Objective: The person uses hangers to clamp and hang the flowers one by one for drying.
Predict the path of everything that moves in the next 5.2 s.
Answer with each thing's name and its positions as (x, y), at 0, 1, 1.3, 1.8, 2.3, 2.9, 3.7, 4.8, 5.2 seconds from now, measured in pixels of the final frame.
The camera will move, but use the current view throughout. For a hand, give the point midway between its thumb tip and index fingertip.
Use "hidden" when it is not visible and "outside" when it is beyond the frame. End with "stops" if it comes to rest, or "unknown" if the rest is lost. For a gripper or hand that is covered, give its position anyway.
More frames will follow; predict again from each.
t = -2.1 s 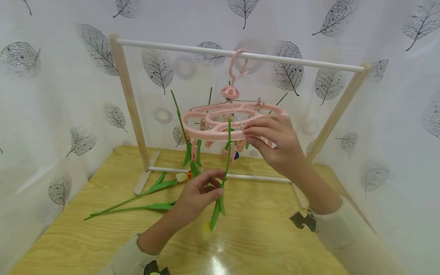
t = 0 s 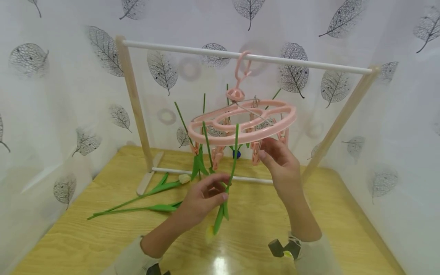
yellow tulip: (230, 185) (240, 160) (241, 160) (242, 162) (241, 161) (241, 161) (248, 160) stops
left hand: (229, 188) (238, 166) (240, 168) (241, 169) (241, 169) (239, 167) (207, 182) (134, 196) (135, 200)
right hand: (260, 146) (257, 148) (259, 146) (256, 147) (253, 152) (252, 152) (277, 141) (276, 132) (275, 133)

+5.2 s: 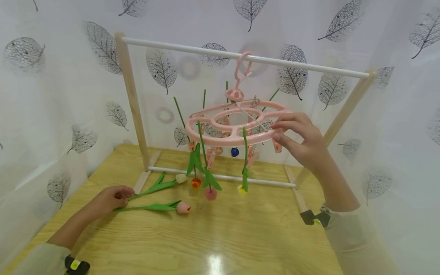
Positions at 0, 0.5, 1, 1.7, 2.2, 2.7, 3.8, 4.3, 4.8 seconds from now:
white tulip: (141, 195) (141, 194) (140, 194) (138, 194) (150, 210) (190, 216) (243, 194) stops
left hand: (131, 199) (132, 199) (133, 198) (125, 198) (141, 213) (178, 217) (228, 194) (233, 195) (223, 190)
right hand: (274, 134) (273, 134) (273, 135) (272, 134) (273, 134) (272, 134) (243, 191) (237, 193) (241, 192)

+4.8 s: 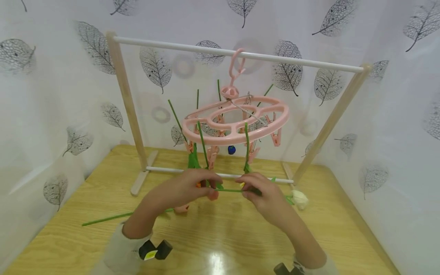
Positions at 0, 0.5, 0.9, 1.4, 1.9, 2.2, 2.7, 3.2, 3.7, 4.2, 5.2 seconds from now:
white tulip: (242, 191) (240, 191) (238, 193) (242, 187) (246, 185) (245, 184) (246, 184) (241, 182) (251, 188) stops
left hand: (220, 188) (208, 174) (206, 158) (218, 162) (241, 180) (244, 182) (246, 186) (242, 183) (248, 193) (252, 199) (251, 197)
right hand: (238, 190) (237, 188) (235, 187) (240, 186) (246, 181) (243, 181) (245, 181) (251, 176) (256, 176) (261, 177) (266, 173)

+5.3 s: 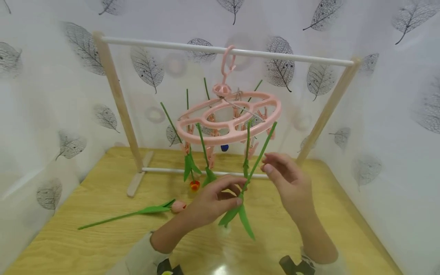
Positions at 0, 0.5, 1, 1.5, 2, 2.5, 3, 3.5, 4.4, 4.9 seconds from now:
white tulip: (247, 182) (241, 175) (241, 178) (237, 173) (226, 158) (223, 155) (222, 156) (226, 157) (229, 158) (230, 159)
left hand: (244, 191) (238, 185) (238, 187) (235, 181) (225, 171) (223, 168) (223, 168) (227, 169) (229, 172) (229, 174)
right hand: (265, 162) (278, 108) (271, 115) (264, 124) (249, 130) (231, 130) (226, 131) (234, 128) (268, 134) (261, 134)

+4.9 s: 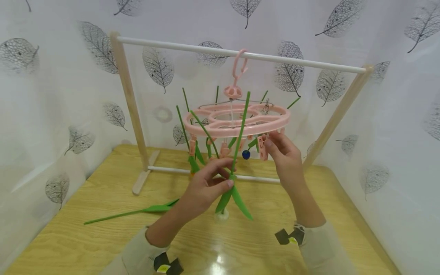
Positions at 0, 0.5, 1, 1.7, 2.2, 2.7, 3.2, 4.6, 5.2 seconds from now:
left hand: (234, 173) (234, 173) (233, 170) (233, 170) (233, 170) (234, 171) (234, 170) (210, 130) (203, 131)
right hand: (266, 136) (267, 141) (259, 146) (247, 150) (245, 152) (242, 154) (243, 153) (256, 148) (270, 130)

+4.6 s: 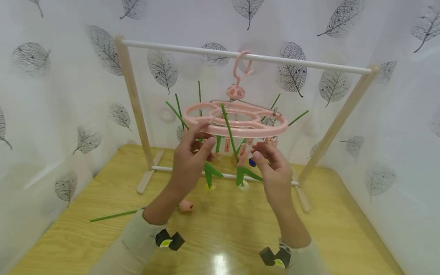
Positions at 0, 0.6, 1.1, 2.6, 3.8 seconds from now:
pale pink tulip: (137, 212) (137, 212) (137, 212) (148, 216) (215, 207)
left hand: (211, 131) (205, 132) (177, 174) (145, 218) (211, 209)
right hand: (257, 149) (272, 131) (274, 130) (275, 131) (286, 139)

